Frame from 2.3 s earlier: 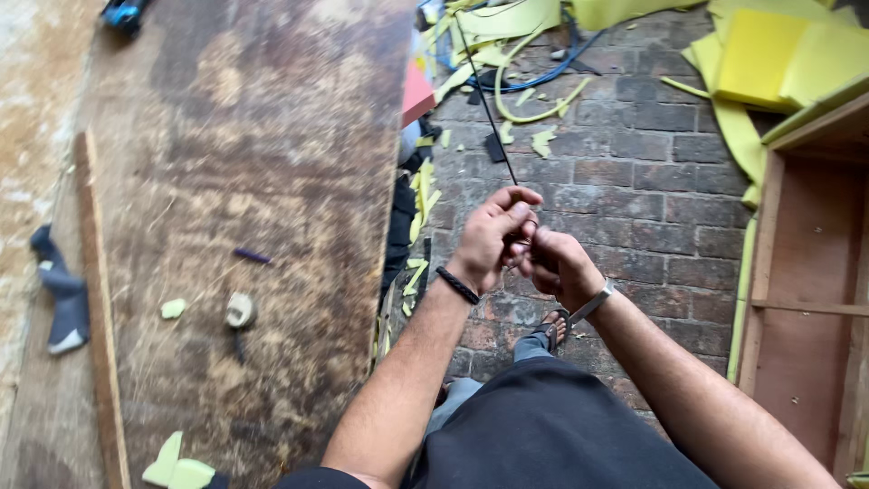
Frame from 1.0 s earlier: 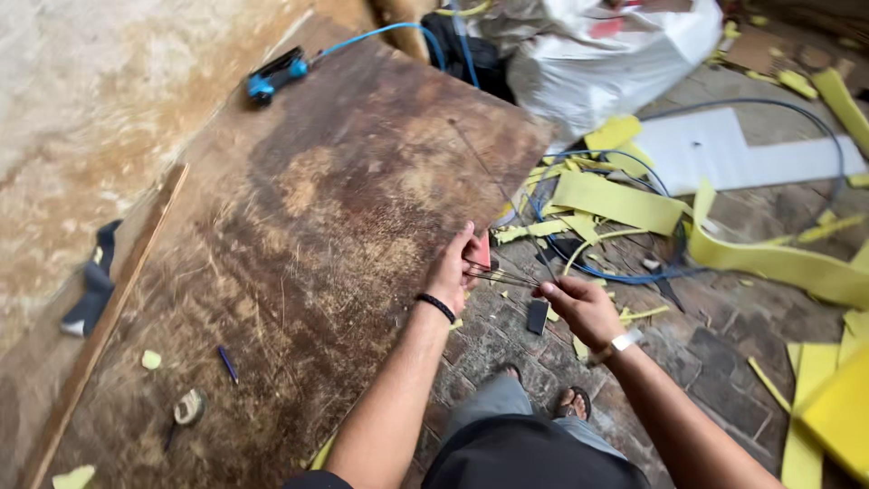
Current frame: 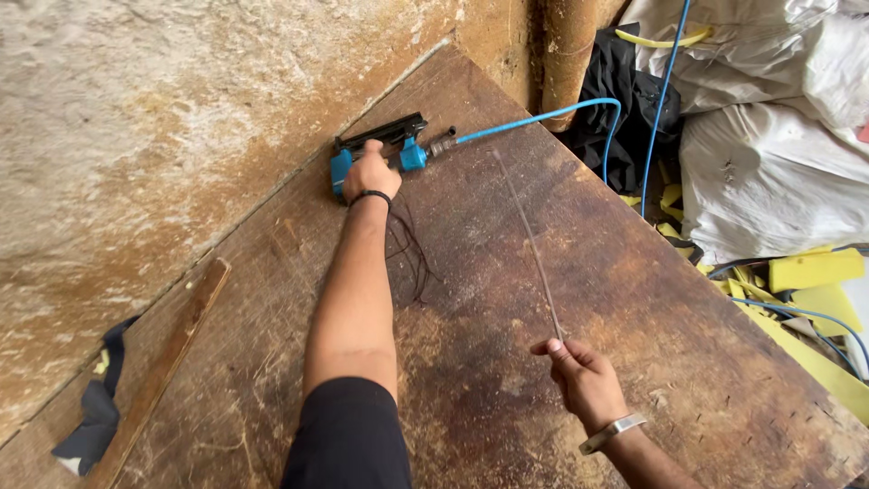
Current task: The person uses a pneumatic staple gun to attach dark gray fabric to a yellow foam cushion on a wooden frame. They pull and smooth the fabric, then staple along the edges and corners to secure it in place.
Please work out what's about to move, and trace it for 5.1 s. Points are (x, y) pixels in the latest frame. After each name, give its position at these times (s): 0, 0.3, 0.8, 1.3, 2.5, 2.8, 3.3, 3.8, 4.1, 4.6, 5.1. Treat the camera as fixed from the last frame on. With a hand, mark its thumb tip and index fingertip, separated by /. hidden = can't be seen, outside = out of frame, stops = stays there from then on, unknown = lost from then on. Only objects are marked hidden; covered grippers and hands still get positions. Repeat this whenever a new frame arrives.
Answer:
blue pneumatic staple gun: (380, 152) (394, 170) outside outside outside outside outside stops
long metal upholstery needle: (531, 247) (561, 294) outside hidden hidden hidden hidden hidden hidden hidden hidden
left hand: (395, 168)/(379, 154) (413, 193)/(398, 175) outside/(851, 486) unknown
right hand: (554, 343)/(534, 353) (585, 389)/(567, 398) outside outside unknown

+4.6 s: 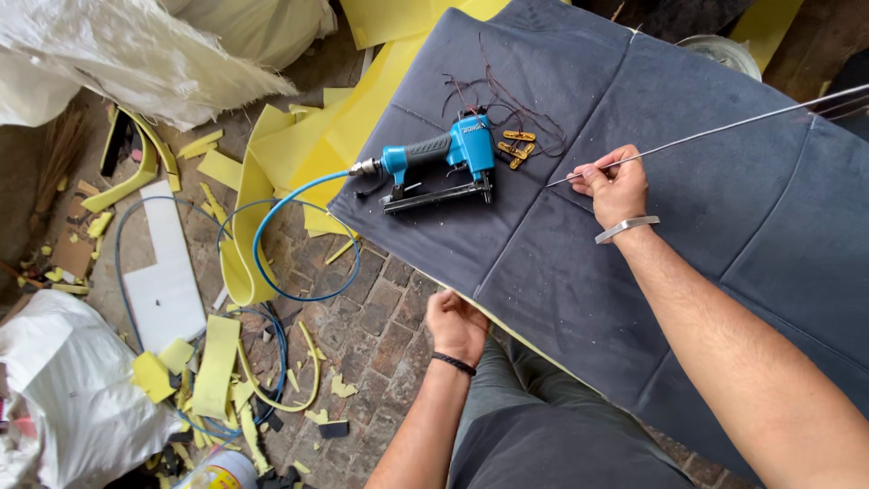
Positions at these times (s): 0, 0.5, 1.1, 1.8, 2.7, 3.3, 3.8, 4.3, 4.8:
long metal upholstery needle: (706, 133) (695, 152) (685, 119) (695, 144) (654, 132) (639, 107) (633, 126) (602, 100) hidden
gray fabric cover with yellow foam: (638, 231) (638, 231) (638, 231) (638, 231) (638, 231) (638, 220) (658, 238) (651, 241) (633, 223)
left hand: (448, 292)/(471, 276) (494, 244)/(537, 233) (505, 244)/(547, 234) (502, 236)/(540, 229) (513, 237)/(547, 230) (470, 315)/(473, 299) (495, 255)/(502, 253) (490, 251)/(497, 251) (464, 297)/(475, 290)
right hand: (590, 166)/(601, 164) (598, 167)/(608, 168) (555, 178)/(562, 179) (592, 167)/(607, 164) (546, 178)/(560, 180) (553, 164)/(565, 163) (550, 181)/(561, 182) (550, 170)/(556, 168) (542, 161)/(546, 158)

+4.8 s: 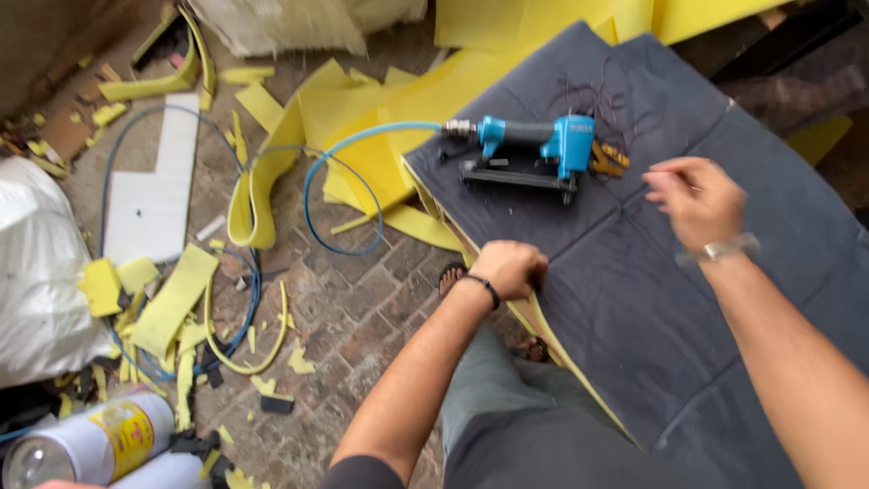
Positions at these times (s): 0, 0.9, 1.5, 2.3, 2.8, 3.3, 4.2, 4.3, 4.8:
gray fabric cover with yellow foam: (706, 272) (654, 278) stops
gold oblong button: (606, 168) (636, 175) (656, 168) (665, 251) (651, 249) (677, 212) (636, 231) (632, 227) (627, 229)
left hand: (528, 287)/(541, 284) (636, 171)/(632, 170) (657, 157)/(655, 169) (669, 253)/(673, 248) (655, 245)/(659, 239) (545, 241)/(542, 238) (522, 299)/(523, 292) (496, 305)/(499, 298) (425, 343)/(442, 324)
right hand: (661, 177)/(665, 177) (636, 205)/(642, 201) (715, 216)/(703, 209) (746, 267)/(729, 258) (672, 254)/(658, 238) (682, 220)/(684, 198) (626, 237)/(631, 237) (621, 241)/(623, 233) (628, 237)/(636, 218)

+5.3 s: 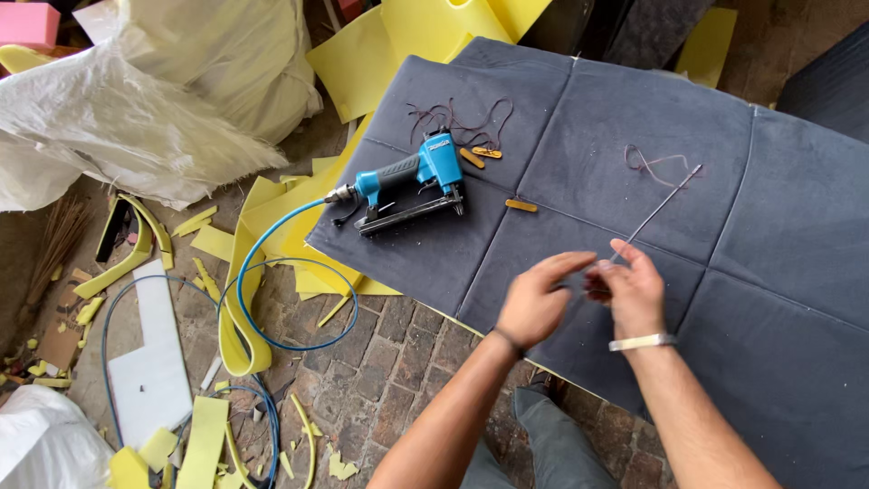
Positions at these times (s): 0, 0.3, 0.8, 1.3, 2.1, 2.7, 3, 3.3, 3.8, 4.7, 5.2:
long metal upholstery needle: (652, 217) (630, 271) stops
gray fabric cover with yellow foam: (618, 238) (618, 238) (618, 238) (606, 241) (622, 232) (631, 234) (632, 234) (630, 241) (631, 250) (633, 243) (616, 222)
gold oblong button: (521, 205) (521, 205) (521, 205) (521, 205) (521, 205) (507, 199) (502, 195) (497, 193) (497, 193) (501, 196) (506, 198)
left hand: (562, 295)/(585, 268) (439, 303)/(441, 300) (473, 303)/(472, 298) (456, 305)/(457, 294) (430, 322)/(446, 320) (429, 315)/(442, 320) (437, 316)/(446, 323) (436, 322)/(452, 322) (435, 315)/(455, 313) (450, 321)/(462, 321) (458, 307)/(459, 315)
right hand: (607, 263)/(607, 247) (589, 278)/(608, 249) (467, 309)/(457, 287) (467, 305)/(456, 287) (457, 314)/(458, 290) (506, 202)/(515, 195) (504, 195)/(514, 197) (454, 244)/(481, 208) (469, 312)/(453, 292) (475, 228)/(489, 199) (244, 275)/(267, 230)

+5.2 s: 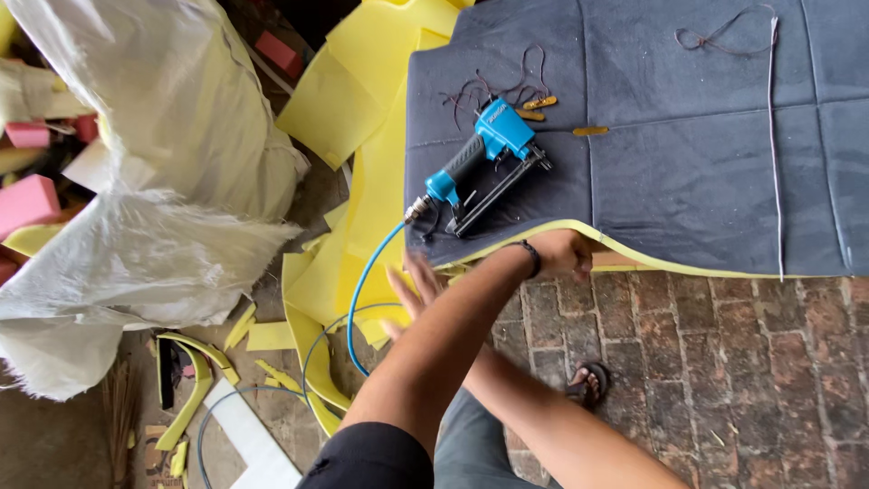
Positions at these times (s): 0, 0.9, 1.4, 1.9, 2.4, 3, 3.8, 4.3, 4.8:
blue pneumatic staple gun: (486, 163) (473, 158) (456, 389) (582, 312) (578, 299) (575, 297) (582, 316) (816, 329) outside
gray fabric cover with yellow foam: (665, 122) (657, 154) (634, 145) (657, 121) (658, 127) (655, 132) (652, 125) (741, 106) (716, 139)
left hand: (582, 264)/(585, 272) (589, 268)/(586, 276) (576, 249)/(587, 259) (573, 233)/(578, 232) (573, 233)/(577, 234) (575, 234)/(579, 234) (564, 236)/(575, 239) (561, 239)/(566, 244) (561, 252)/(564, 251)
right hand: (385, 324)/(390, 268) (420, 189)/(462, 151) (414, 402)/(414, 368) (565, 328)/(570, 337) (561, 314)/(568, 314) (558, 312)/(564, 318) (567, 327)/(573, 333) (805, 346)/(823, 340) outside

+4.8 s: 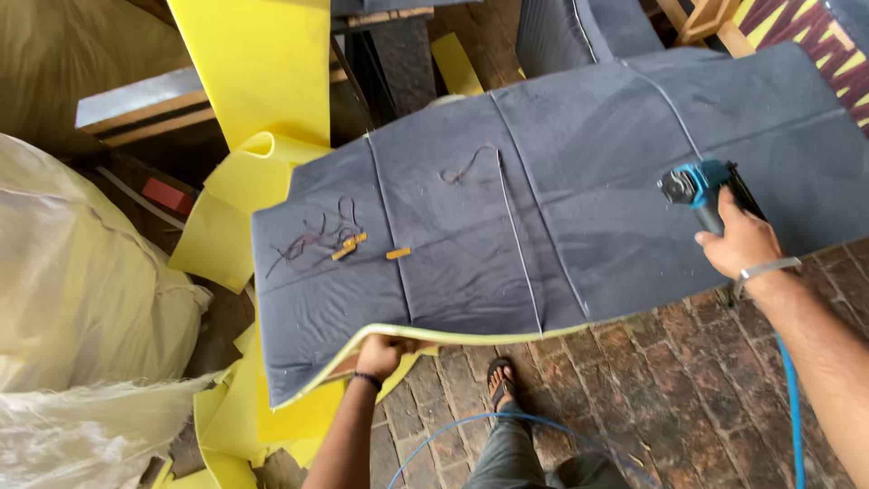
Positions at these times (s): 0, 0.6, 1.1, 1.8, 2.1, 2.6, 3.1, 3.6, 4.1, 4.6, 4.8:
blue pneumatic staple gun: (709, 197) (788, 140) (771, 142) stops
long metal upholstery needle: (517, 242) (520, 221) (622, 137) (619, 106) (610, 113) (617, 115) (566, 81) (539, 111) hidden hidden hidden
gray fabric cover with yellow foam: (543, 204) (530, 225) (530, 225) (530, 225) (530, 225) (530, 225) (530, 225) (533, 212) stops
gold oblong button: (344, 253) (344, 253) (344, 253) (344, 253) (344, 253) (344, 253) (344, 253) (344, 253) (344, 253) (353, 249) (368, 243)
left hand: (412, 345)/(415, 343) (545, 288)/(525, 291) (614, 242)/(609, 235) (529, 318)/(538, 328) (562, 338)/(541, 315) (561, 235)/(575, 213) (567, 230)/(586, 205) (609, 259)/(605, 258) (512, 327)/(513, 333) (347, 256)/(345, 249) (372, 254)/(374, 244)
right hand: (702, 238)/(727, 185) (785, 178)/(786, 134) (605, 227)/(600, 225) (546, 186)/(554, 179) (552, 178)/(558, 173) (552, 183)/(560, 180) (549, 189)/(555, 184) (541, 184)/(544, 181) (538, 178)/(540, 179) (532, 193)/(529, 188) (538, 204)/(537, 201)

